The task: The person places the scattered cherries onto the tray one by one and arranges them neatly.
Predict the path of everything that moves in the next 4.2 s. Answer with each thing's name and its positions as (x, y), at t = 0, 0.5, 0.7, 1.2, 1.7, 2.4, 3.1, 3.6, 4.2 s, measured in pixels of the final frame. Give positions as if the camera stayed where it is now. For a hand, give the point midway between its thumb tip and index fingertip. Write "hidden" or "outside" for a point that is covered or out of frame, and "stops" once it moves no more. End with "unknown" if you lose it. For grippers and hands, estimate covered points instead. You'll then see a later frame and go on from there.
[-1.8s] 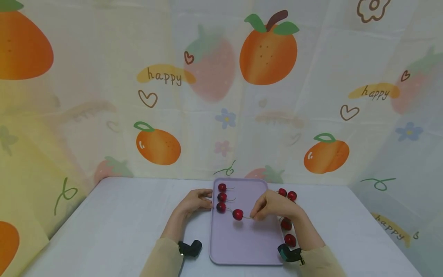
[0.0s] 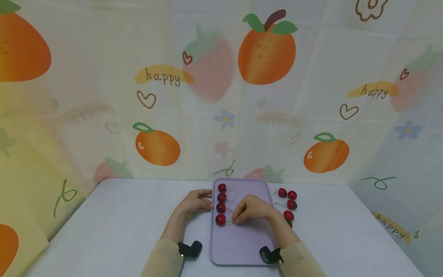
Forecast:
right hand: (230, 220) (231, 220) (231, 219) (230, 218) (234, 209) (262, 198) (290, 215) (290, 229) (288, 235)

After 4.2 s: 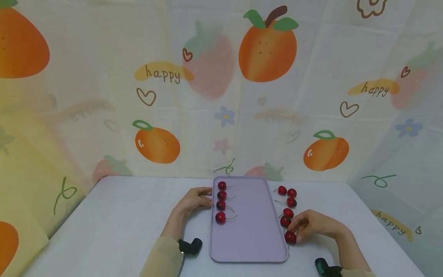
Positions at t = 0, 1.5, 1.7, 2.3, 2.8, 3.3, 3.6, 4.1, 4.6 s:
red cherry with stem: (291, 238) (292, 226) (286, 219) (267, 212) (255, 214) (246, 215) (237, 215) (226, 222) (222, 227)
right hand: (288, 233) (288, 224) (281, 217) (261, 209) (250, 211) (241, 213) (234, 213) (222, 218) (219, 224)

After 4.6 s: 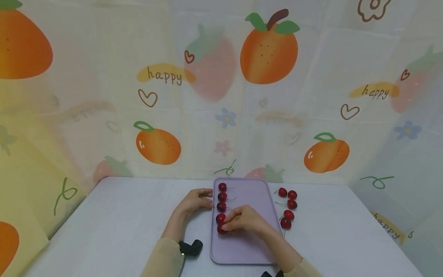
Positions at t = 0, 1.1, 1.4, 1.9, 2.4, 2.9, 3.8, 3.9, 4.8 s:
right hand: (220, 225) (219, 227) (220, 227) (222, 224) (229, 222) (244, 211) (281, 193) (282, 197) (282, 219)

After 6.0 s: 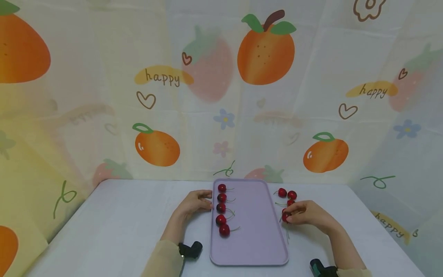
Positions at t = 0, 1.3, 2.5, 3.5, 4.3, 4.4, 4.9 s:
red cherry with stem: (287, 218) (257, 189) (243, 189) stops
right hand: (281, 214) (253, 186) (239, 186) (237, 184) (243, 182) (245, 181) (262, 174)

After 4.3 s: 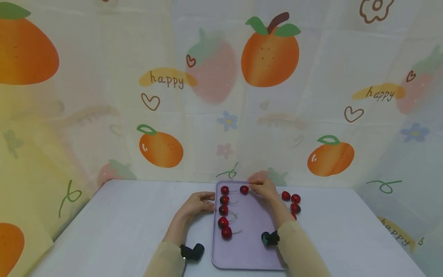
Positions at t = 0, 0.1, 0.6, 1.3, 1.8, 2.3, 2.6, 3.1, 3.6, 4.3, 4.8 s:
right hand: (246, 184) (248, 183) (265, 176) (287, 185) (289, 202) (288, 208) (288, 210) (287, 215) (286, 216) (286, 214) (286, 208)

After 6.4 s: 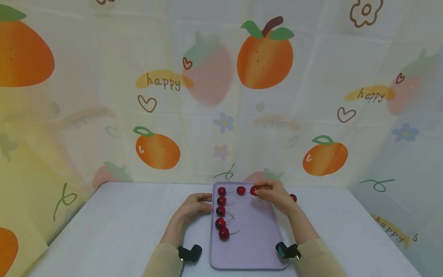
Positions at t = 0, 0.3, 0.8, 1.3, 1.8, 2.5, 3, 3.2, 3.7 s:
red cherry with stem: (255, 191) (247, 196) (244, 203) stops
right hand: (251, 188) (242, 192) (238, 199) (238, 200) (239, 198) (244, 196) (257, 191) (264, 190) (281, 187)

